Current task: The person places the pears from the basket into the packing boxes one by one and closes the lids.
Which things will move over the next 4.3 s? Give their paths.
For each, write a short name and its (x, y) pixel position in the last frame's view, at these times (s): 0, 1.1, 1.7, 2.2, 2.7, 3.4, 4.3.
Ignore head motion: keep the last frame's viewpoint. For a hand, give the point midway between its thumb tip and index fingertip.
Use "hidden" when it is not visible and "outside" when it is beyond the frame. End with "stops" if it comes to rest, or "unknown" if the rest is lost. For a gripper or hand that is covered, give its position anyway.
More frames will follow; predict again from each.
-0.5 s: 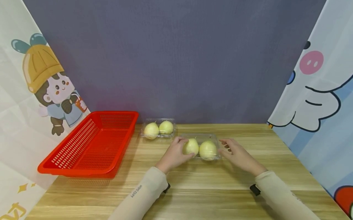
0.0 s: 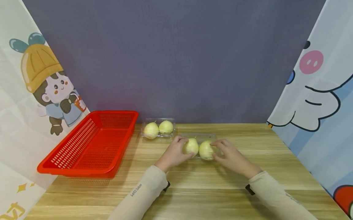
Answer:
clear plastic box with two pears: (199, 148) (200, 147) (199, 143) (198, 141) (197, 137) (195, 131) (194, 128)
left hand: (193, 148) (191, 147) (191, 142) (190, 139) (189, 136) (186, 133) (187, 128)
right hand: (214, 151) (213, 152) (212, 146) (211, 144) (210, 140) (208, 133) (207, 130)

